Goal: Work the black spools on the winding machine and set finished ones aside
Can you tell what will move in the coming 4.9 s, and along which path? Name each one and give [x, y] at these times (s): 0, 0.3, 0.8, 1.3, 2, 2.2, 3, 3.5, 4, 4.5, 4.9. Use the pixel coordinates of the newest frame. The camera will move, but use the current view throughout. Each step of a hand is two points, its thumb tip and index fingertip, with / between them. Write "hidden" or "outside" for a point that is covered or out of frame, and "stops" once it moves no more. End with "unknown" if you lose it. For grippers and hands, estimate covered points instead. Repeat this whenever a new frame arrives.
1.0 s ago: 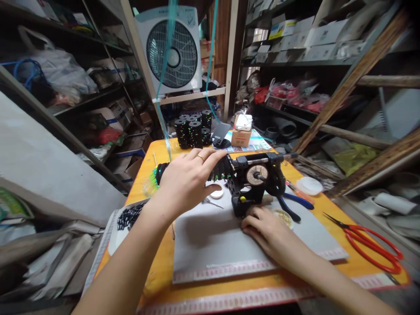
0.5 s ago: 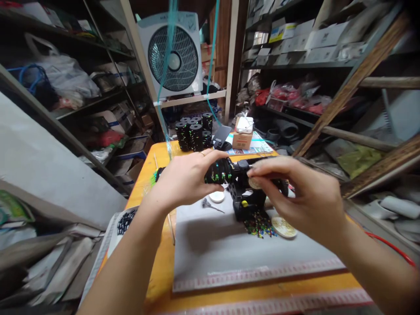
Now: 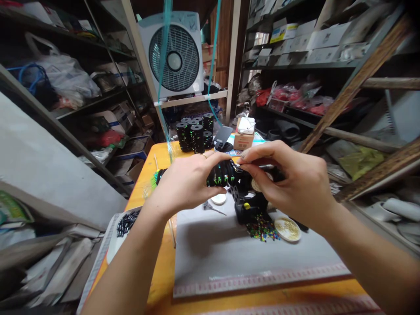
short stack of black spools: [222, 173] [222, 172] [221, 172] [221, 173] [218, 174] [218, 175] [215, 173] [207, 174] stops
small colored pin: hidden hidden hidden hidden hidden [258, 241] [229, 170] [208, 164] [213, 167] [211, 170] hidden
left hand: [222, 189]/[229, 159] [221, 189]/[228, 157] [223, 189]/[224, 160] [223, 189]/[224, 160] [211, 190]/[210, 163] [211, 189]/[210, 162] [215, 187]/[212, 163] [214, 188]/[210, 164] [213, 189]/[207, 162] [212, 188]/[205, 164] [213, 185]/[207, 160]
right hand: [248, 168]/[248, 162] [246, 171]/[245, 168] [249, 171]/[242, 173] [250, 191]/[236, 181] [268, 242]/[265, 241] [265, 242]/[261, 240] [242, 176]/[240, 171] [218, 167]/[215, 161] [224, 169]/[219, 168] [227, 175]/[217, 180] [224, 198]/[213, 184]

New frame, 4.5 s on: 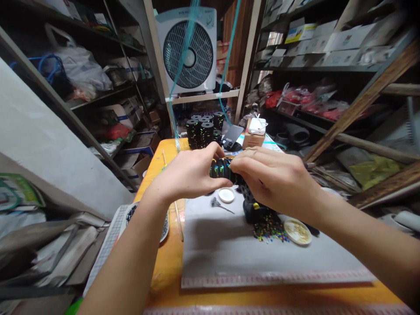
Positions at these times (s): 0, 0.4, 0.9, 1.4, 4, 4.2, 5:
short stack of black spools: [222, 169] [221, 168] [233, 172] [233, 172] [233, 172] [233, 172] [222, 175]
small metal ring nut: hidden hidden hidden [169, 177] [162, 214] [169, 225] [203, 271]
left hand: [229, 183]/[222, 160] [230, 180]/[224, 156] [159, 180]/[161, 169] [170, 171]/[170, 157] [171, 216]/[176, 209] [200, 261]/[206, 249] [172, 193]/[162, 175]
right hand: [247, 171]/[237, 175] [243, 193]/[232, 179] [329, 182]/[318, 162] [311, 157]/[297, 164] unknown

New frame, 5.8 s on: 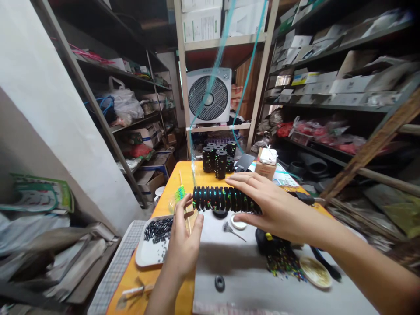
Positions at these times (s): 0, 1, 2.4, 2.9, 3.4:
long stack of black spools: [213, 199] [180, 176] [232, 175] stops
left hand: [200, 212]/[191, 196] [184, 186]/[169, 159] [231, 185]/[235, 164] [227, 178]/[237, 170] [205, 168]/[215, 161]
right hand: [235, 213]/[227, 181] outside/[144, 313] unknown

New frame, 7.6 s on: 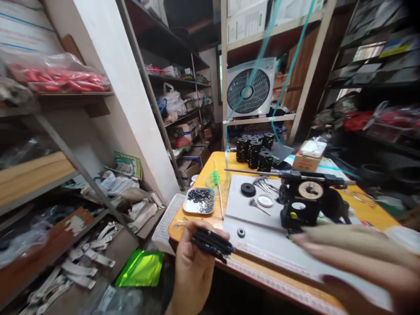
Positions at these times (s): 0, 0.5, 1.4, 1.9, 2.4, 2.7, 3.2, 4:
black foam spool: [210, 248] [237, 226] [238, 204] [225, 202] [229, 224] [226, 229] [238, 247] [235, 230]
black foam spool: [214, 239] [241, 223] [257, 225] [260, 215] [252, 228] [245, 225] [251, 235] [253, 227]
left hand: [201, 246]/[200, 227] [227, 225]/[231, 214] [237, 216]/[236, 202] [219, 206]/[213, 194] [245, 224]/[247, 224] [246, 234]/[242, 221] [250, 230]/[248, 231] [255, 229]/[253, 213]
right hand: [307, 270]/[291, 248] [247, 234]/[243, 207] [257, 235]/[256, 203] [257, 225]/[259, 196] [261, 242]/[262, 232] [265, 230]/[251, 214] [264, 221]/[253, 211] [271, 227]/[276, 224]

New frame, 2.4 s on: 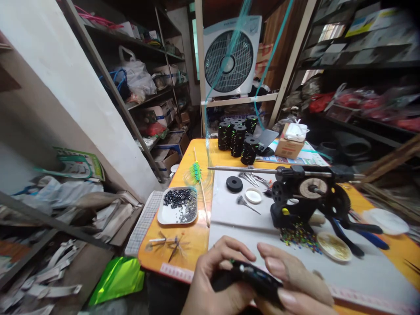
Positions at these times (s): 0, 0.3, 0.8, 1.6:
black foam spool: [222, 280] [217, 277] [237, 307] [232, 283]
black foam spool: [258, 279] [245, 266] [254, 278] [256, 266]
left hand: [252, 289]/[250, 272] [245, 277]/[240, 260] [252, 273]/[246, 263] [260, 273]/[260, 254]
right hand: [268, 288]/[280, 296] [273, 269]/[254, 253] [271, 254]/[257, 245] [278, 257]/[287, 256]

